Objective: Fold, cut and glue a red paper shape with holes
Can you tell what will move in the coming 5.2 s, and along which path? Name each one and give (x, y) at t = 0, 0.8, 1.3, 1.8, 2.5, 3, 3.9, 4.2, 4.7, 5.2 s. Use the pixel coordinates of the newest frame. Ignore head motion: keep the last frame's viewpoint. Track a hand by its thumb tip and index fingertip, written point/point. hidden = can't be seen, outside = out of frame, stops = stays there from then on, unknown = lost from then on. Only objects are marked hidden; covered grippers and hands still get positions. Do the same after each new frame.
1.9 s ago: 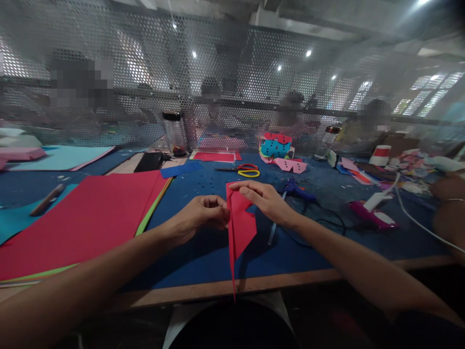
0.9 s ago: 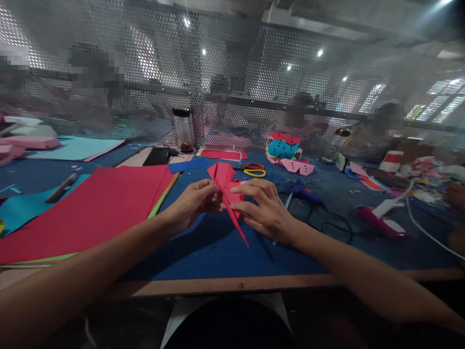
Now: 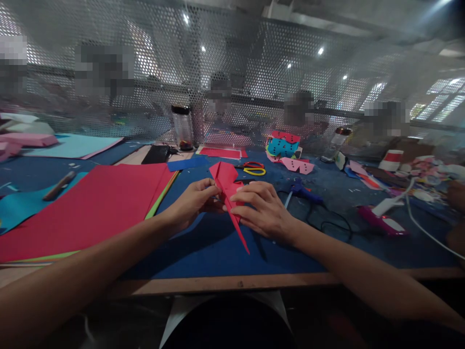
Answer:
red folded paper glasses: (228, 190) (228, 190) (229, 187) (231, 184) (233, 185) (233, 185) (231, 185) (226, 176) (230, 179) (231, 180)
left hand: (226, 190)/(221, 192) (227, 191)/(222, 192) (227, 191)/(221, 191) (230, 191)/(222, 191) (233, 194)/(227, 193) (234, 194)/(225, 194) (233, 191)/(223, 192) (223, 180)/(217, 184) (227, 183)/(221, 187) (227, 183)/(221, 187)
right hand: (240, 217)/(232, 213) (239, 218)/(233, 214) (238, 216)/(232, 212) (233, 216)/(236, 212) (236, 210)/(233, 200) (237, 210)/(231, 197) (237, 208)/(232, 194) (243, 194)/(250, 185) (235, 203)/(234, 207) (235, 202)/(235, 209)

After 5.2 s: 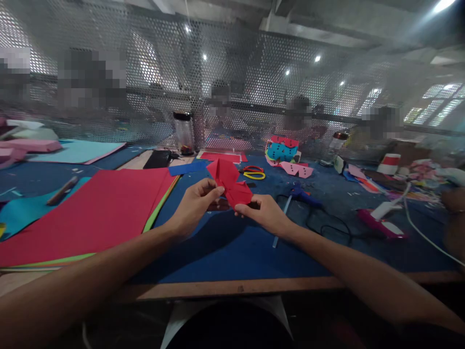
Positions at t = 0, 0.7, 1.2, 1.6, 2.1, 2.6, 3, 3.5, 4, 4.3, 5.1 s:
red folded paper glasses: (231, 184) (231, 184) (231, 185) (231, 185) (230, 184) (233, 185) (233, 187) (233, 186) (232, 186) (235, 195) (240, 224)
left hand: (227, 188)/(221, 191) (227, 189)/(220, 191) (228, 189)/(221, 191) (228, 189)/(220, 191) (226, 187)/(218, 191) (229, 191)/(221, 194) (229, 191)/(221, 194) (229, 190)/(221, 193) (228, 190)/(220, 195) (231, 195)/(224, 199) (240, 215)/(236, 218)
right hand: (235, 206)/(235, 212) (234, 210)/(235, 214) (235, 209)/(236, 216) (235, 208)/(236, 215) (239, 201)/(236, 216) (234, 210)/(237, 220) (234, 211)/(235, 221) (233, 210)/(231, 218) (235, 207)/(231, 218) (244, 194)/(239, 191) (246, 194)/(249, 202)

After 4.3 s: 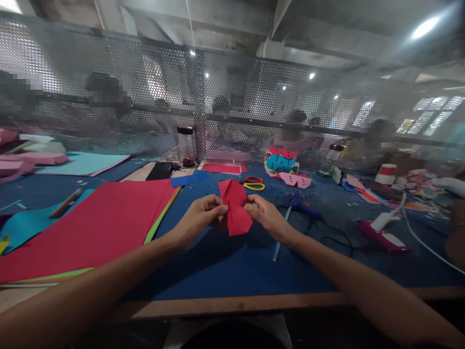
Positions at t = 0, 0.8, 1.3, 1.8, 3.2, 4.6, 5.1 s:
red folded paper glasses: (235, 207) (240, 236) (238, 231) (236, 229) (235, 227) (235, 226) (236, 223)
left hand: (231, 207)/(224, 210) (240, 226)/(236, 230) (237, 221)/(233, 226) (236, 218)/(233, 224) (235, 217)/(231, 223) (235, 217)/(231, 223) (234, 212)/(229, 220)
right hand: (244, 206)/(238, 202) (246, 205)/(249, 213) (245, 207)/(247, 213) (247, 203)/(248, 214) (247, 202)/(250, 217) (243, 208)/(246, 219) (245, 205)/(244, 208)

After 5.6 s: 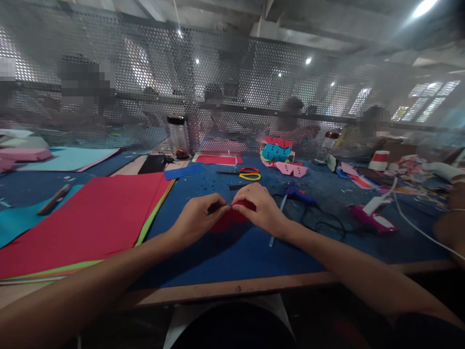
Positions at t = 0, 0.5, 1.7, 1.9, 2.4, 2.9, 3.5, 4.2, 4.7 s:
red folded paper glasses: (231, 215) (232, 208) (234, 202) (234, 202) (234, 203) (234, 204) (232, 207) stops
left hand: (230, 208)/(226, 213) (227, 202)/(226, 206) (221, 195)/(218, 200) (221, 194)/(219, 199) (223, 195)/(221, 199) (227, 197)/(225, 195) (228, 200)/(226, 202) (230, 201)/(229, 205) (227, 198)/(226, 202)
right hand: (234, 208)/(234, 206) (240, 199)/(240, 200) (246, 192)/(245, 194) (245, 192)/(245, 194) (245, 193)/(245, 195) (245, 194)/(244, 195) (241, 199)/(240, 200) (237, 202)/(237, 203) (239, 198)/(240, 200)

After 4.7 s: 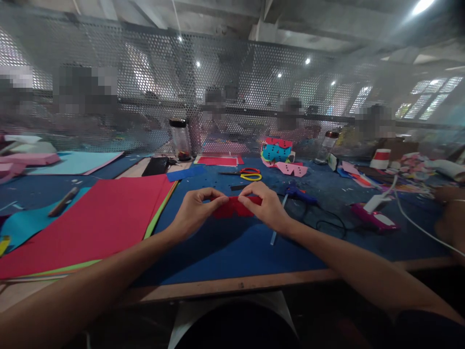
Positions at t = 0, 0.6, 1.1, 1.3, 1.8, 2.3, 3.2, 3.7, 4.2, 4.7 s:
red folded paper glasses: (234, 207) (236, 201) (235, 199) (235, 196) (235, 195) (238, 209) (248, 203) (233, 200) (232, 195) (233, 192)
left hand: (229, 197)/(228, 202) (225, 192)/(224, 197) (221, 188)/(220, 196) (219, 186)/(218, 193) (220, 189)/(222, 185) (225, 212)/(240, 201) (229, 207)/(234, 207) (222, 195)/(227, 195) (214, 183)/(221, 184) (217, 185)/(217, 189)
right hand: (241, 198)/(241, 200) (245, 193)/(245, 196) (249, 188)/(244, 187) (256, 182)/(248, 181) (257, 188)/(251, 185) (253, 192)/(250, 192) (245, 194)/(239, 188) (249, 191)/(242, 184) (252, 186)/(250, 186) (267, 171)/(264, 168)

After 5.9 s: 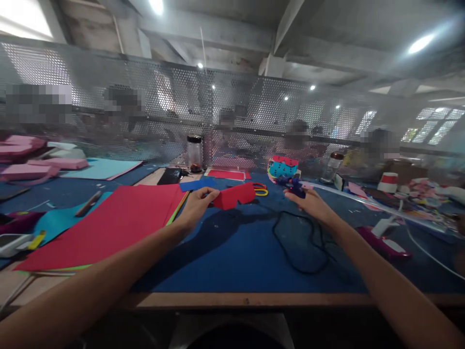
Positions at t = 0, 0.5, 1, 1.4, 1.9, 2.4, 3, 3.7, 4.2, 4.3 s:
blue hot glue gun: (294, 187) (267, 198) (265, 202) stops
right hand: (285, 192)/(284, 192) (262, 207)/(260, 206) (261, 213)/(262, 214) (261, 212)/(265, 215) (261, 212)/(266, 216) stops

